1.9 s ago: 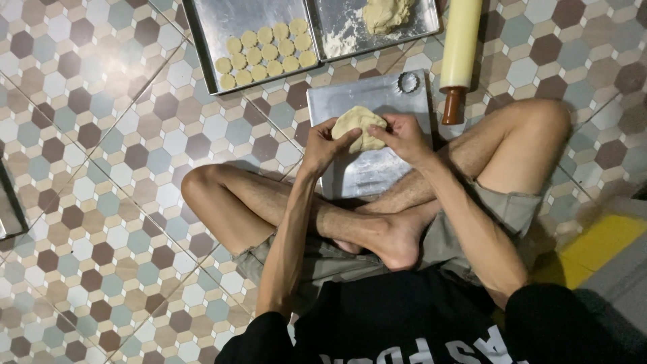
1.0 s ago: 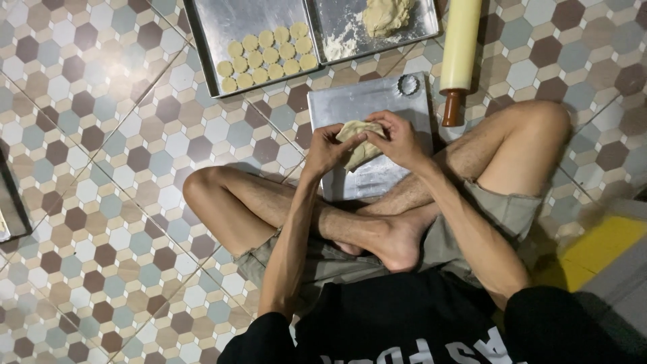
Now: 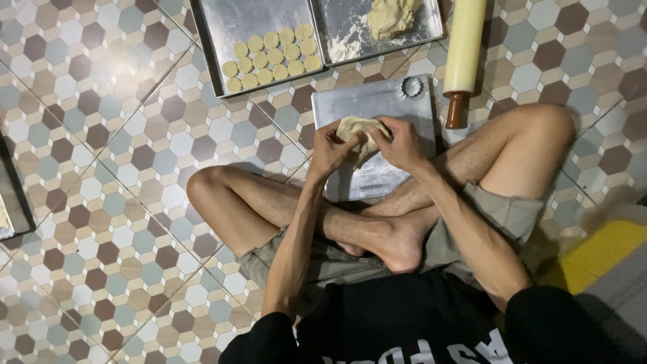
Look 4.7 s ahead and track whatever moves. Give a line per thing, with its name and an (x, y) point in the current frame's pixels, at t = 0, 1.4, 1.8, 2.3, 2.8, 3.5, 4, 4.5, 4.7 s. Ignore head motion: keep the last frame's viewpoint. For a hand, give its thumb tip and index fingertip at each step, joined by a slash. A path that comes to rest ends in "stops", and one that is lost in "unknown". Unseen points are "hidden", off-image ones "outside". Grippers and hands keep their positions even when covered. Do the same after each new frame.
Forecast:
left hand: (366, 135)/(358, 138) (345, 119)/(357, 133) (359, 132)/(356, 126) (360, 125)/(361, 117) (369, 139)/(366, 127) (359, 126)/(359, 147) (357, 125)/(360, 135) (342, 123)/(348, 123) (363, 141)/(357, 142)
right hand: (369, 127)/(368, 129) (361, 129)/(360, 109) (361, 119)/(359, 120) (367, 119)/(370, 112) (373, 122)/(368, 122) (366, 119)/(363, 122) (362, 129)/(362, 123) (369, 129)/(368, 136) (371, 131)/(376, 140)

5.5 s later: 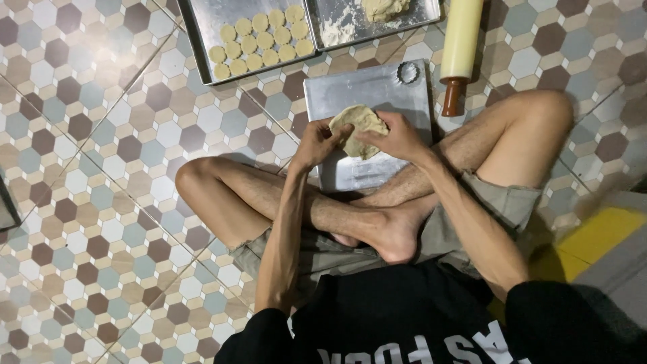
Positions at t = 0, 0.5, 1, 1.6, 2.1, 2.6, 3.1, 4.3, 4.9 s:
left hand: (354, 127)/(347, 139) (353, 125)/(350, 125) (344, 124)/(344, 121) (358, 126)/(350, 122) (352, 120)/(352, 121) (355, 120)/(356, 122) (360, 123)/(356, 127) (354, 119)/(352, 126) (358, 117)/(356, 130)
right hand: (359, 133)/(363, 132) (359, 112)/(368, 128) (354, 123)/(366, 130) (355, 120)/(366, 134) (361, 114)/(361, 117) (366, 116)/(361, 112) (364, 114)/(361, 117) (367, 113)/(360, 113) (370, 111)/(363, 118)

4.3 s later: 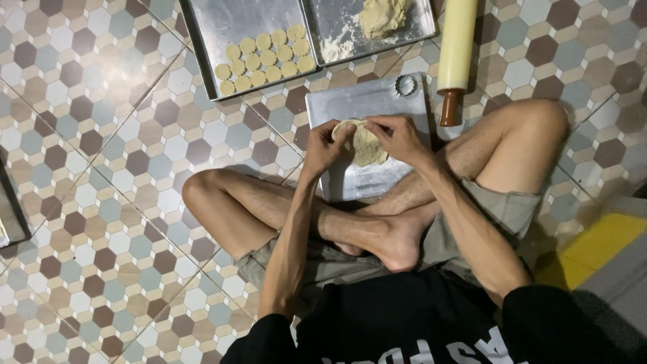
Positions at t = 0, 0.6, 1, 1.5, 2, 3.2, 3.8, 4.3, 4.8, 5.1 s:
left hand: (355, 128)/(353, 134) (358, 126)/(357, 139) (357, 127)/(360, 146) (365, 146)/(357, 144) (362, 136)/(354, 138) (362, 136)/(362, 137) (358, 132)/(363, 133) (354, 128)/(355, 127) (358, 137)/(355, 148) (362, 144)/(354, 151)
right hand: (367, 122)/(360, 122) (370, 120)/(364, 127) (360, 123)/(358, 124) (364, 133)/(363, 133) (365, 130)/(367, 118) (357, 135)/(362, 113) (365, 121)/(361, 122) (368, 148)/(365, 132) (367, 141)/(366, 130) (363, 133)/(370, 136)

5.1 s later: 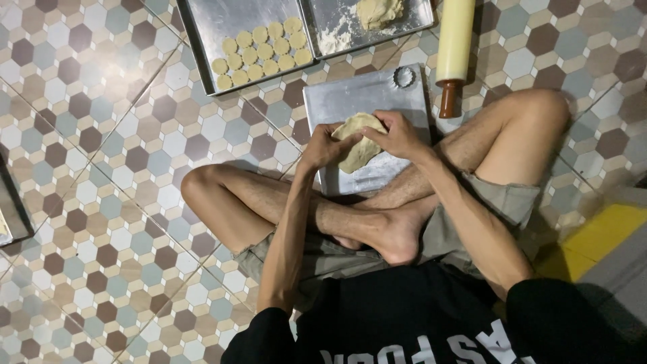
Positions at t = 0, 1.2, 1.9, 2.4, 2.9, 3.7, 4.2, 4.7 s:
left hand: (361, 140)/(353, 147) (354, 127)/(357, 127) (352, 122)/(353, 113) (353, 122)/(356, 123) (353, 118)/(360, 128) (362, 134)/(348, 155) (360, 137)/(344, 143) (361, 130)/(353, 143)
right hand: (362, 129)/(368, 132) (358, 116)/(353, 116) (362, 124)/(359, 126) (366, 117)/(370, 128) (365, 115)/(355, 110) (358, 117)/(376, 127) (363, 127)/(362, 125) (364, 118)/(356, 120)

